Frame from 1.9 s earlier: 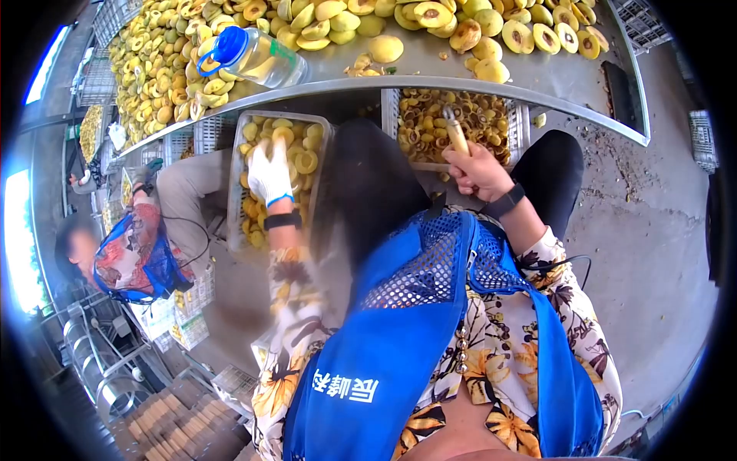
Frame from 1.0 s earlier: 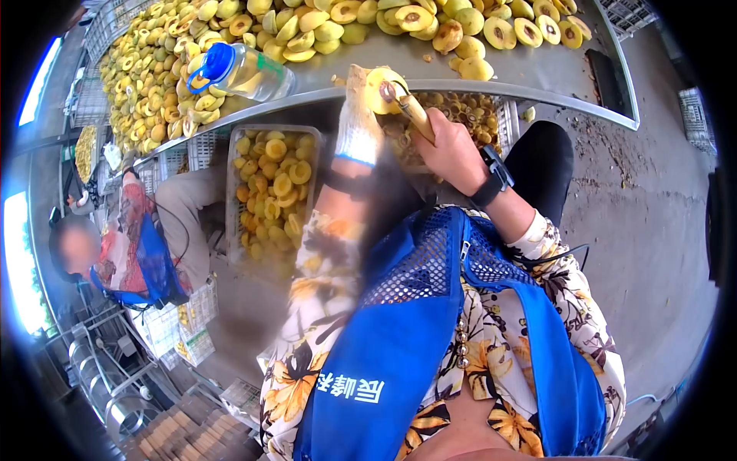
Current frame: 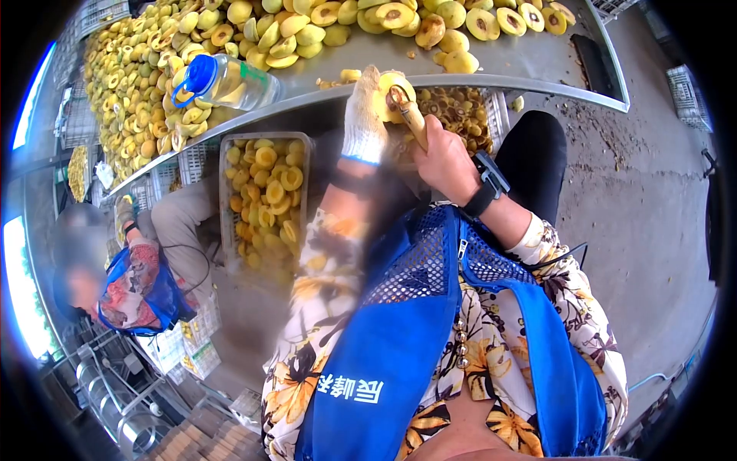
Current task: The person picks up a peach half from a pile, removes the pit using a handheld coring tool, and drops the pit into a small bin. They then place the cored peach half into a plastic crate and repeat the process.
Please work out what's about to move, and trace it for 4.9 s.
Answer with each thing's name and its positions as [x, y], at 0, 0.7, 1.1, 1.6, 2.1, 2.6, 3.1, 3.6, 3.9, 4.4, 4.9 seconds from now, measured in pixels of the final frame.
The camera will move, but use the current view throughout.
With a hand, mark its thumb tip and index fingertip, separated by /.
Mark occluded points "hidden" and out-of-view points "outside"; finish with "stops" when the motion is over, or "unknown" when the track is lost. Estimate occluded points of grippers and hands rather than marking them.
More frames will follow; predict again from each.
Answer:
wooden-handled coring tool: [411, 118] [419, 135] [412, 144] [413, 147] [406, 150] [397, 148] [427, 131] [452, 129] [420, 132] [440, 101] [428, 120]
yellow peach half: [394, 96] [406, 108] [404, 119] [411, 116] [406, 120] [371, 114] hidden hidden hidden hidden hidden
yellow peach half: [395, 15] [395, 15] [395, 15] [395, 15] [395, 15] [395, 15] [395, 15] [392, 18] [365, 71] [411, 114] [381, 125]
left hand: [369, 70]/[397, 76] [385, 78]/[408, 83] [392, 89]/[405, 95] [399, 87]/[408, 93] [387, 88]/[406, 98] [336, 99]/[364, 99] [286, 98]/[266, 94] [403, 26]/[389, 14] [377, 89]/[365, 66] [400, 123]/[396, 93] [379, 111]/[382, 103]
right hand: [416, 144]/[425, 135] [423, 159]/[428, 147] [414, 166]/[416, 161] [415, 167]/[416, 159] [407, 186]/[402, 178] [397, 188]/[390, 175] [421, 153]/[428, 154] [448, 151]/[455, 155] [425, 158]/[435, 152] [419, 119]/[415, 125] [420, 143]/[423, 143]

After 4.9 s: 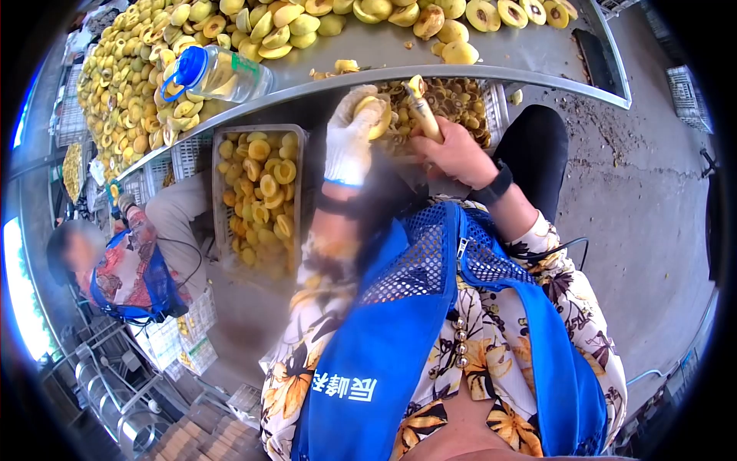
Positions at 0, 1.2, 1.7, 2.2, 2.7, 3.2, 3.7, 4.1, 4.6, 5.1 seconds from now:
wooden-handled coring tool: [423, 112] [404, 126] [402, 134] [401, 151] [417, 126] [488, 102] [434, 90] [416, 119] [402, 149] [412, 125]
yellow peach half: [373, 116] [392, 116] [388, 116] [397, 124] hidden hidden hidden hidden hidden hidden
brown-blemished peach half: [428, 22] [428, 22] [428, 22] [428, 22] [428, 22] [431, 24] [403, 100] [398, 104] [397, 114] [396, 95]
left hand: [371, 103]/[375, 94] [362, 104]/[383, 95] [365, 95]/[385, 95] [385, 94]/[399, 103] [277, 109]/[260, 108] [434, 39]/[422, 24] [369, 81]/[396, 76] [366, 78]/[383, 73] [378, 77]/[401, 88] [371, 70]/[390, 72]
right hand: [414, 136]/[418, 135] [401, 147]/[419, 148] [397, 155]/[411, 156] [397, 175]/[396, 174] [408, 152]/[414, 154] [470, 112]/[467, 112] [416, 99]/[421, 94] [419, 143]/[432, 133] [404, 168]/[406, 164] [409, 145]/[421, 140]

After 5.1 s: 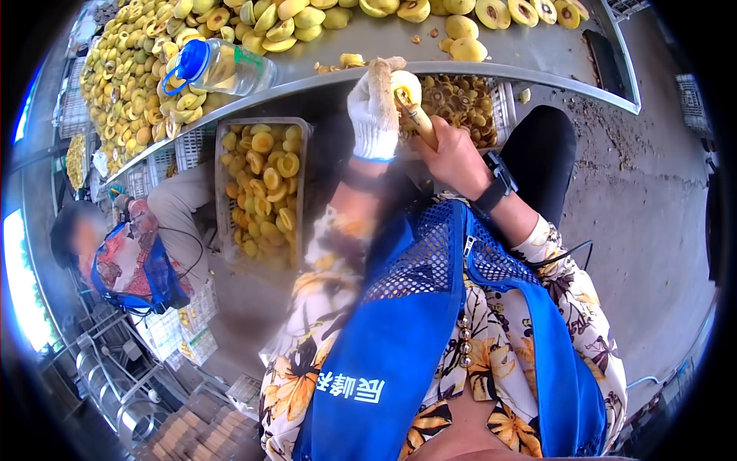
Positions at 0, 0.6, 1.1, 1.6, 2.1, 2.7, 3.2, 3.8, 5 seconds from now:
wooden-handled coring tool: [419, 120] [458, 118] [439, 129] [504, 120] [431, 101] [436, 91] [415, 113] [415, 133] [484, 87]
brown-blemished peach half: [404, 90] [378, 88] [251, 188] hidden hidden hidden hidden hidden hidden
pale yellow peach half: [468, 50] [468, 50] [468, 50] [460, 49] [399, 86] [417, 102] [401, 94] [407, 103] hidden
yellow peach half with dark pit: [413, 10] [413, 10] [413, 10] [413, 10] [413, 10] [413, 10] [413, 10] [413, 10] [432, 28]
left hand: [379, 63]/[398, 66] [337, 60]/[374, 60] [263, 175]/[245, 179] [490, 53]/[475, 40] [357, 49]/[402, 62] [385, 67]/[413, 73] [366, 62]/[399, 72] [392, 74]/[404, 84] [411, 17]/[409, 16]
right hand: [416, 140]/[427, 135] [460, 135]/[468, 132] [440, 143]/[453, 138] [492, 132]/[500, 129] [436, 124]/[449, 114] [419, 105]/[435, 93] [422, 141]/[436, 133] [411, 159]/[414, 157] [467, 98]/[468, 92]

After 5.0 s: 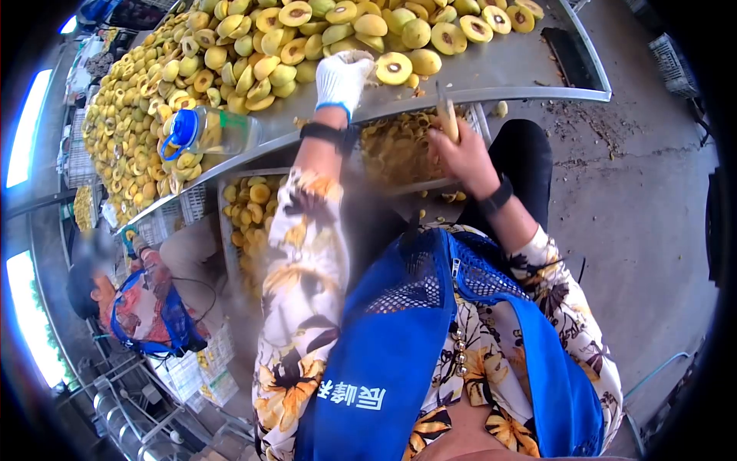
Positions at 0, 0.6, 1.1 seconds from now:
wooden-handled coring tool: [447, 116] [464, 107] [408, 136]
yellow peach half with dark pit: [393, 68] [406, 79] [374, 132]
left hand: [371, 62]/[370, 61] [419, 76]/[402, 67] [337, 112]/[365, 106]
right hand: [431, 132]/[433, 125] [445, 121]/[454, 109] [405, 156]/[418, 139]

